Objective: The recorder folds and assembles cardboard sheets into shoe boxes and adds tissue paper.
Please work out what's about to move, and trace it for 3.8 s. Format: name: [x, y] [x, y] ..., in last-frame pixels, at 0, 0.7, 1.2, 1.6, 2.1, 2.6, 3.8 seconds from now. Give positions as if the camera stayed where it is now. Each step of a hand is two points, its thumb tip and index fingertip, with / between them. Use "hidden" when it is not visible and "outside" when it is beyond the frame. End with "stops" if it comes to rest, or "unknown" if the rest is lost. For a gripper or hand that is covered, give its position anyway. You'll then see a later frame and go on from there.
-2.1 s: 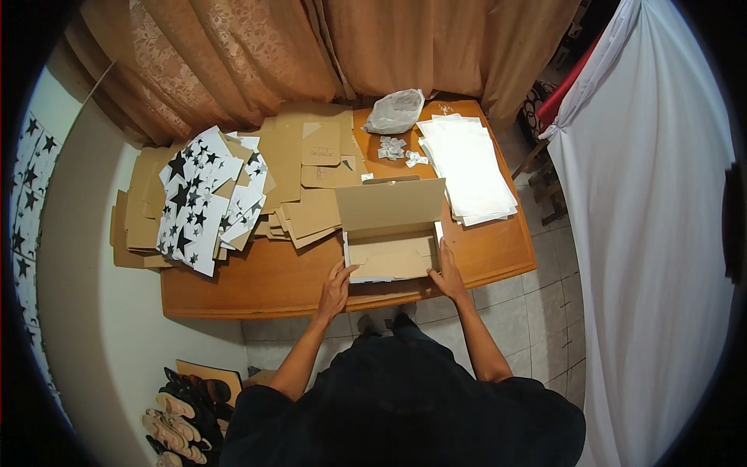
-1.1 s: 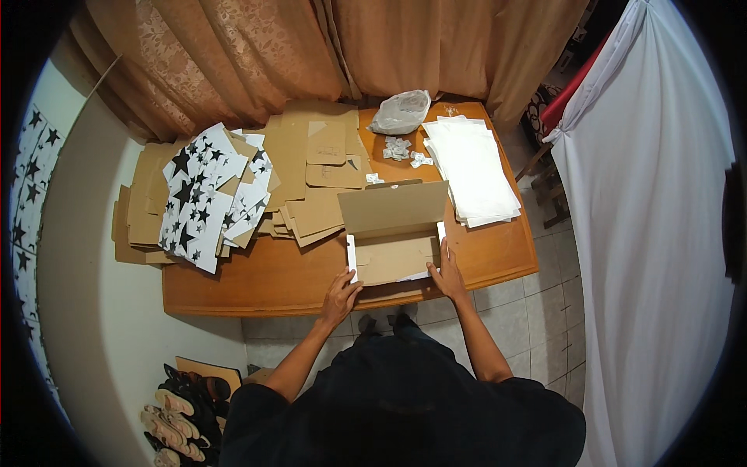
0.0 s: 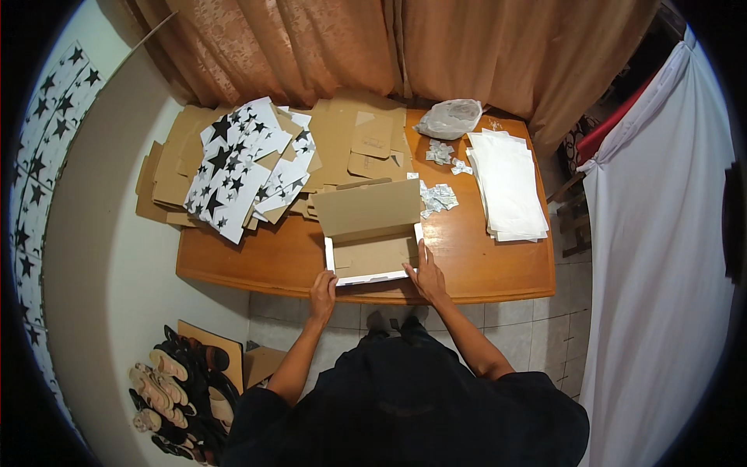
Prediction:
white tissue paper sheet: [509, 184] [509, 184] [509, 184] [508, 184] [503, 188] [507, 177] [406, 253]
left hand: [333, 281]/[333, 277] [443, 254]/[439, 241] [485, 225]/[477, 217] [484, 204]/[475, 198] [485, 200]/[475, 192] [482, 193]/[474, 184] [346, 241]/[347, 237]
right hand: [405, 266]/[424, 241] [490, 256]/[507, 245] [522, 228]/[529, 220] [523, 201]/[528, 194] [515, 201]/[524, 190] [527, 194]/[527, 189] [466, 225]/[467, 217]

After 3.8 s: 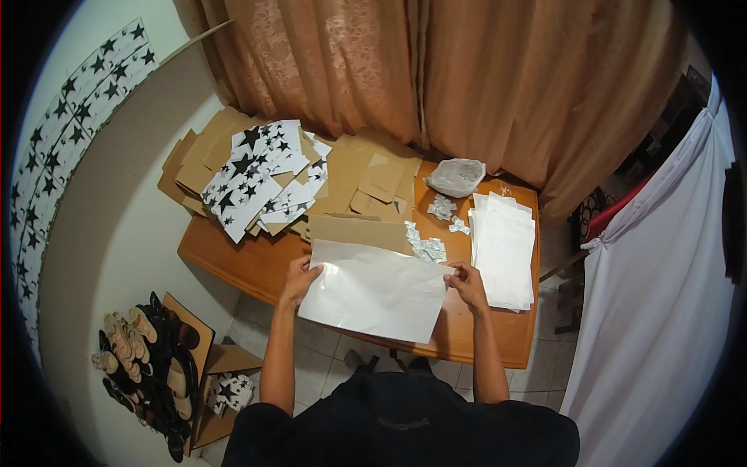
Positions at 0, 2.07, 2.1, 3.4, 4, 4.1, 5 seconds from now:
star-patterned cardboard shoe box: [360, 235] [360, 235] [360, 235] [360, 235] [360, 235] [360, 235] [323, 259]
white tissue paper sheet: [376, 291] [360, 291] [359, 291] [357, 296] [353, 290] [323, 276] [323, 276]
left hand: [324, 266]/[326, 262] [348, 301]/[350, 277] [348, 302]/[351, 278] [333, 297]/[346, 282] [344, 287]/[347, 281] [330, 272]/[331, 265] [291, 272]/[289, 262]
right hand: [443, 278]/[447, 272] [376, 302]/[386, 276] [376, 301]/[387, 276] [373, 303]/[392, 285] [376, 290]/[382, 278] [389, 285]/[397, 272] [371, 275]/[380, 277]

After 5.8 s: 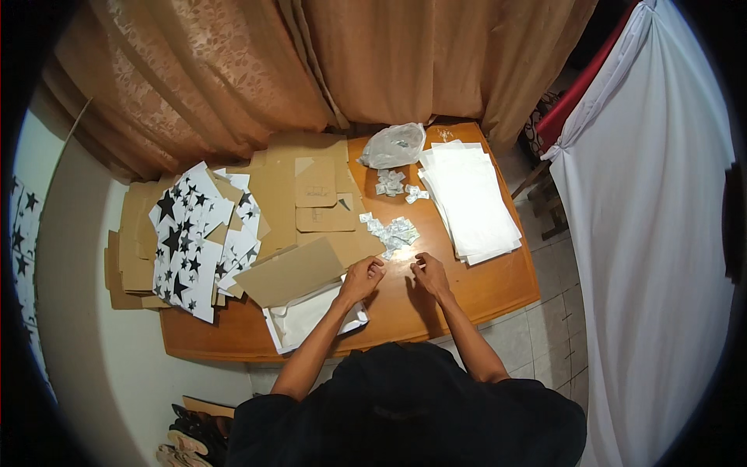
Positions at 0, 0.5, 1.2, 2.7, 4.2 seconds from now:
star-patterned cardboard shoe box: [302, 299] [302, 299] [302, 299] [302, 299] [311, 312]
small white silica gel packet: hidden hidden [392, 234] [297, 312] hidden
small white silica gel packet: hidden hidden [402, 231] [324, 306] hidden
left hand: [383, 273]/[380, 266] [392, 243]/[388, 240] [398, 234]/[397, 230] [303, 313]/[299, 307] [313, 339]/[311, 326]
right hand: [412, 264]/[419, 256] [410, 241]/[413, 235] [401, 232]/[403, 229] [317, 309]/[314, 300] [336, 330]/[329, 322]

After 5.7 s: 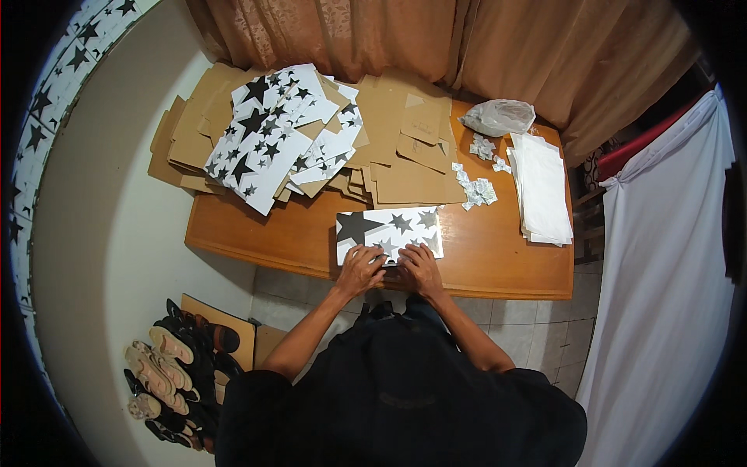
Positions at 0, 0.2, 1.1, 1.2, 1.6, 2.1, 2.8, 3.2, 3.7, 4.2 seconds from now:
star-patterned cardboard shoe box: [389, 236] [388, 237] [388, 237] [388, 237] [385, 235] [380, 240] [367, 271] [307, 364] hidden hidden
left hand: [379, 272]/[386, 260] [380, 270]/[384, 259] [383, 268]/[384, 260] [382, 267]/[384, 260] [390, 267]/[389, 258] [439, 282]/[422, 269] [396, 303]/[363, 309] [353, 391]/[321, 404] outside unknown
right hand: [402, 268]/[400, 259] [400, 271]/[398, 261] [399, 273]/[393, 263] [397, 272]/[393, 263] [411, 249]/[407, 241] [424, 216]/[421, 206] [408, 267]/[394, 243] [354, 338]/[322, 316] outside unknown

